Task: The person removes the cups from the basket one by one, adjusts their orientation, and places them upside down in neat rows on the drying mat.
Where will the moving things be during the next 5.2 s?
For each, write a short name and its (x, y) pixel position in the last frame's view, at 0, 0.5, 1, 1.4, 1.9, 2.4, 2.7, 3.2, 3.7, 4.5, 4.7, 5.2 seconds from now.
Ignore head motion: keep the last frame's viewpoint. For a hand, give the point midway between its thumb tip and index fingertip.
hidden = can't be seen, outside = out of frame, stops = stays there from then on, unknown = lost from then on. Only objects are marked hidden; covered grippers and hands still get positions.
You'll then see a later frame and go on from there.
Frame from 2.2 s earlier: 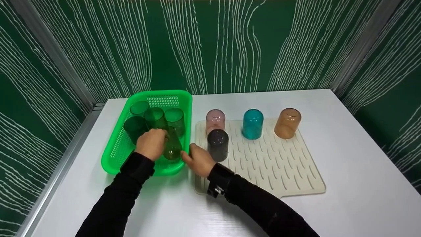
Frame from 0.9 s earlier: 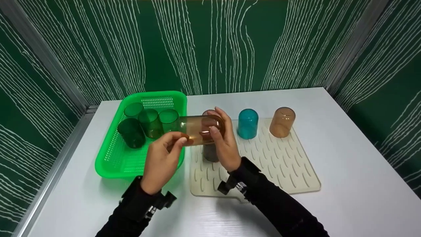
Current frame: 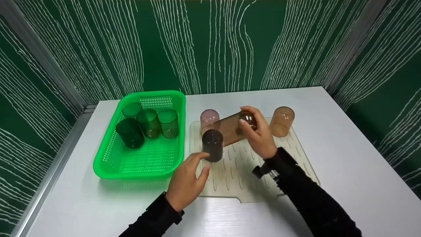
amber translucent cup: (235, 128) (251, 134) (252, 143) stops
dark gray translucent cup: (130, 133) (130, 133) (130, 133) (130, 133) (130, 133) (130, 133) (130, 133) (130, 133) (131, 134) (132, 135) (132, 133) (139, 130)
left hand: (218, 159) (213, 182) (213, 183) (213, 183) (213, 183) (213, 175) (205, 157) (166, 121) (146, 122) (140, 134) (139, 131) (145, 125)
right hand: (249, 113) (256, 122) (253, 133) (251, 133) (251, 132) (245, 124) (225, 126) (190, 139) (188, 146) (188, 156) stops

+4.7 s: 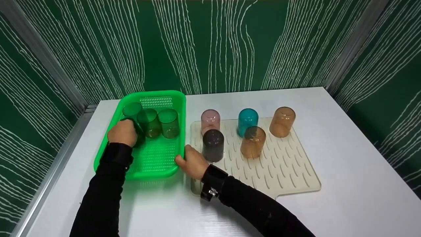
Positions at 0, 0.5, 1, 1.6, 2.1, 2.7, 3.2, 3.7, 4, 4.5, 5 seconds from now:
dark gray translucent cup: (132, 133) (139, 130) (159, 113) (201, 130) (210, 137) (223, 138) (259, 126) (285, 125) (290, 135) (287, 141) (287, 142)
left hand: (139, 130) (146, 124) (167, 113) (197, 135) (203, 142) (217, 147) (223, 172) (217, 184) (217, 184) unknown
right hand: (189, 155) (189, 155) (192, 146) (225, 114) (225, 125) (236, 127) (271, 115) (295, 113) (294, 124) (290, 131) (289, 132)

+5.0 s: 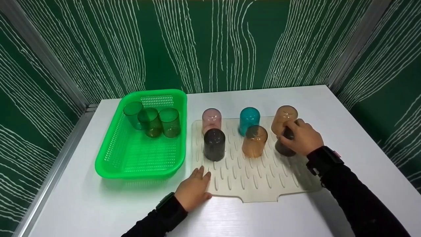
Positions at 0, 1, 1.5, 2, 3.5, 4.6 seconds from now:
amber translucent cup: (151, 122) (151, 122) (151, 122) (151, 122) (149, 127) (164, 114)
left hand: (218, 183) (222, 182) (208, 148) (176, 114) (156, 126) (175, 118)
right hand: (291, 131) (285, 114) (234, 122) (196, 144) (187, 151) (206, 137)

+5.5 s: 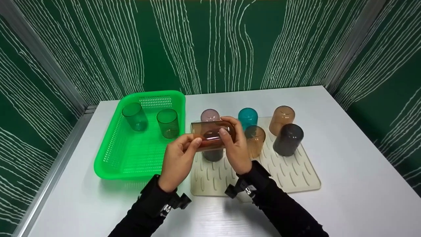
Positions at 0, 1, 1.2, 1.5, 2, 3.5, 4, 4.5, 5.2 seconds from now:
amber translucent cup: (213, 135) (222, 148) (220, 158) (217, 173) (215, 173) (214, 174) stops
left hand: (211, 138) (216, 170) (212, 171) (209, 177) (207, 179) (207, 179) (208, 168) (182, 122) (179, 125)
right hand: (230, 123) (229, 137) (224, 147) (220, 159) (214, 165) (211, 168) (206, 148) (190, 127) (190, 144)

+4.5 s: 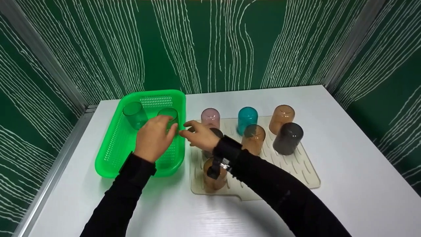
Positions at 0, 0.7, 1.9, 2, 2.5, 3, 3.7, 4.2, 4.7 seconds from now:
pink translucent cup: (168, 121) (169, 122) (163, 129) (162, 129) (164, 130) (164, 114) (211, 128) (228, 132) (253, 138)
left hand: (183, 121) (179, 124) (174, 133) (174, 133) (174, 134) (178, 119) (216, 133) (228, 144) (218, 162)
right hand: (191, 126) (190, 143) (191, 144) (191, 145) (190, 148) (198, 119) (231, 111) (244, 118) (262, 124)

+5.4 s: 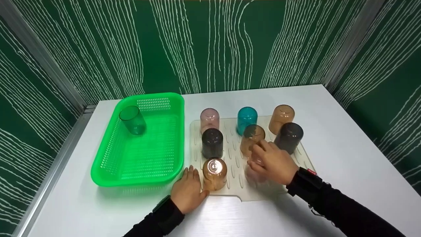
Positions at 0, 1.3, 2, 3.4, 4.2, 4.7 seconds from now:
teal translucent cup: (133, 120) (133, 120) (133, 120) (131, 119) (132, 125) (144, 121)
left hand: (210, 179) (211, 181) (199, 154) (148, 121) (145, 129) (153, 122)
right hand: (259, 155) (254, 156) (215, 131) (186, 147) (185, 149) (187, 142)

